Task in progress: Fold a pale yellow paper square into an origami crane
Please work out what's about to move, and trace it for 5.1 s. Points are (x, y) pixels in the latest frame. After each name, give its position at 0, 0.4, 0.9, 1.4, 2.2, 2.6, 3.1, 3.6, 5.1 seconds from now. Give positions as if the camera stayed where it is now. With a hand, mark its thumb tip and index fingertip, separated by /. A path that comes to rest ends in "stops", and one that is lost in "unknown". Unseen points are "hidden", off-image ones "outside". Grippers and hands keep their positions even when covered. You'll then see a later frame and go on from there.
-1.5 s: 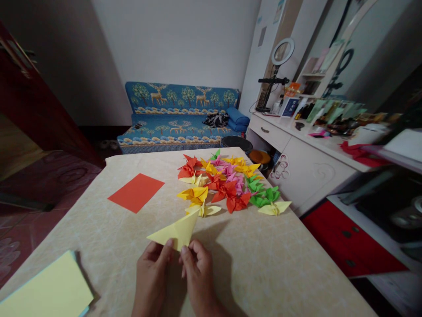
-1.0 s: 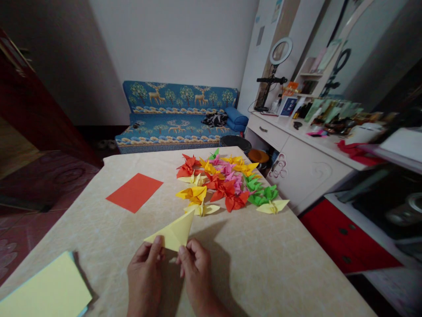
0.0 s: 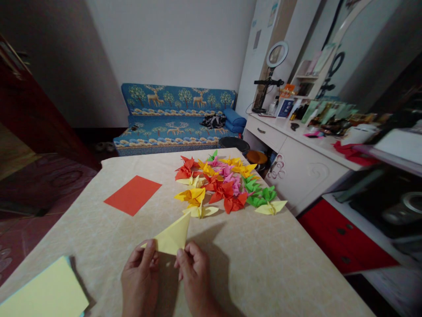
pale yellow folded origami paper: (171, 237) (174, 235) (174, 235) (173, 236) (174, 233) (174, 235) (175, 234) (175, 233) (161, 245)
left hand: (158, 240)/(155, 246) (174, 243)/(171, 249) (178, 244)/(175, 250) (172, 245)/(169, 243) (181, 247)/(177, 249) (174, 245)/(170, 248) (175, 245)/(170, 250) (171, 243)/(165, 250) (155, 245)/(162, 244)
right hand: (180, 249)/(179, 263) (181, 248)/(181, 262) (181, 249)/(182, 263) (181, 249)/(181, 262) (181, 248)/(182, 261) (182, 248)/(181, 260) (182, 247)/(182, 260) (182, 247)/(181, 261) (172, 256)/(173, 261)

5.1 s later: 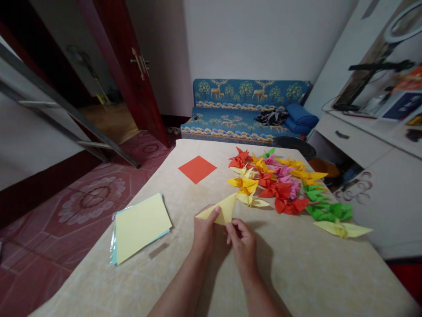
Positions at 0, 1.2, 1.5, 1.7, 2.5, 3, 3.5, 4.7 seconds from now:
pale yellow folded origami paper: (220, 210) (221, 221) (237, 212) (227, 211) (221, 234) (226, 233) (225, 230) (228, 233)
left hand: (219, 208)/(221, 210) (217, 209)/(222, 216) (232, 214)/(234, 218) (221, 207)/(225, 211) (232, 214)/(236, 210) (229, 212)/(230, 207) (229, 213)/(229, 207) (226, 210)/(228, 208)
right hand: (228, 222)/(227, 227) (225, 226)/(224, 229) (233, 223)/(235, 217) (242, 225)/(239, 219) (231, 227)/(232, 211) (236, 227)/(233, 213) stops

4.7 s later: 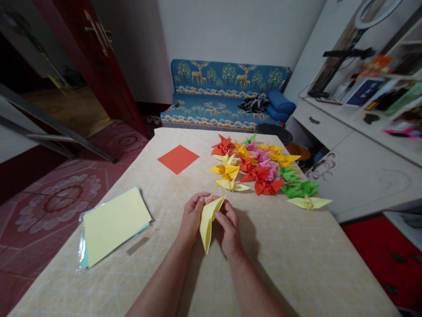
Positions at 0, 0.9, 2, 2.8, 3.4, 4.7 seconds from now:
pale yellow folded origami paper: (209, 219) (209, 219) (211, 222) (213, 221) (231, 213) (226, 214)
left hand: (206, 197)/(209, 195) (206, 198)/(209, 196) (211, 200)/(213, 199) (210, 201)/(215, 198) (225, 217)/(230, 208) (220, 222)/(230, 218)
right hand: (217, 212)/(214, 200) (215, 210)/(214, 201) (221, 207)/(216, 203) (211, 216)/(211, 202) (232, 208)/(232, 200) (234, 210)/(228, 206)

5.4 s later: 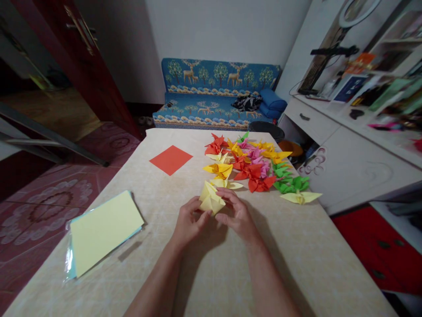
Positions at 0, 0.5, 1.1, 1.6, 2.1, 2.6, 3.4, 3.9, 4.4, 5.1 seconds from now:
pale yellow folded origami paper: (211, 200) (207, 196) (205, 202) (206, 204) (207, 207) (203, 205) (202, 201) (203, 202) (211, 200) (217, 211)
left hand: (212, 211)/(214, 211) (207, 206)/(208, 206) (206, 208)/(207, 206) (205, 208)/(207, 208) (211, 215)/(216, 213) (211, 214)/(212, 212) (211, 210)/(205, 194) (211, 210)/(209, 207) (205, 204)/(206, 206) (210, 208)/(212, 207)
right hand: (217, 215)/(218, 194) (222, 198)/(219, 194) (220, 201)/(220, 200) (222, 201)/(222, 200) (221, 202)/(219, 202) (216, 206)/(216, 206) (214, 206)/(215, 205) (212, 209)/(214, 206) (216, 204)/(215, 202) (218, 205)/(220, 205)

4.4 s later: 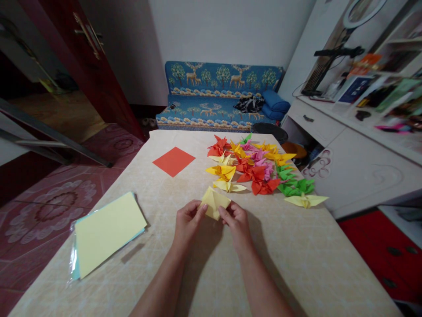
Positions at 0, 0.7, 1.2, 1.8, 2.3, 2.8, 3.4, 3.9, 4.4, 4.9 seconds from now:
pale yellow folded origami paper: (214, 203) (220, 214) (220, 217) (219, 219) (222, 214) (228, 204) (226, 205) (227, 207) (225, 211) (208, 208)
left hand: (209, 206)/(209, 209) (213, 210)/(215, 210) (211, 212)/(214, 201) (216, 212)/(212, 202) (225, 223)/(224, 221) (215, 212)/(212, 209) (216, 215)/(215, 212) (215, 213)/(213, 215) (220, 216)/(216, 204) (205, 204)/(209, 207)
right hand: (219, 207)/(218, 205) (221, 208)/(223, 208) (220, 209)/(220, 207) (222, 206)/(226, 217) (229, 203)/(230, 214) (238, 200)/(236, 205) (236, 201)/(235, 207) (236, 202)/(235, 210) (230, 203)/(232, 213) (217, 209)/(217, 209)

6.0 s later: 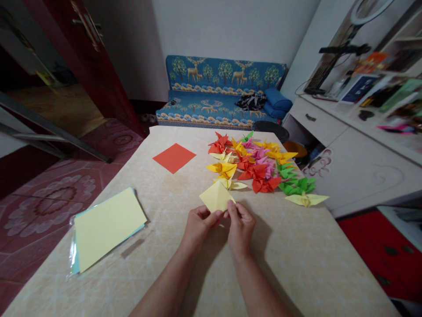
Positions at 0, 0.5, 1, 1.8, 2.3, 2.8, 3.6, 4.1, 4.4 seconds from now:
pale yellow folded origami paper: (217, 198) (214, 197) (207, 194) (211, 201) (207, 209) (217, 195) (231, 196) (219, 196) (214, 192)
left hand: (223, 211)/(222, 215) (221, 211)/(219, 220) (215, 206)/(213, 218) (190, 193)/(194, 188) (207, 202)/(206, 203) (221, 211)/(218, 202) (223, 212)/(221, 211) (214, 206)/(212, 216) (206, 202)/(205, 212)
right hand: (231, 203)/(229, 216) (220, 204)/(222, 214) (217, 205)/(218, 209) (220, 210)/(223, 222) (214, 210)/(219, 220) (226, 202)/(223, 210) (226, 205)/(222, 219) (234, 199)/(231, 211) (232, 199)/(232, 193)

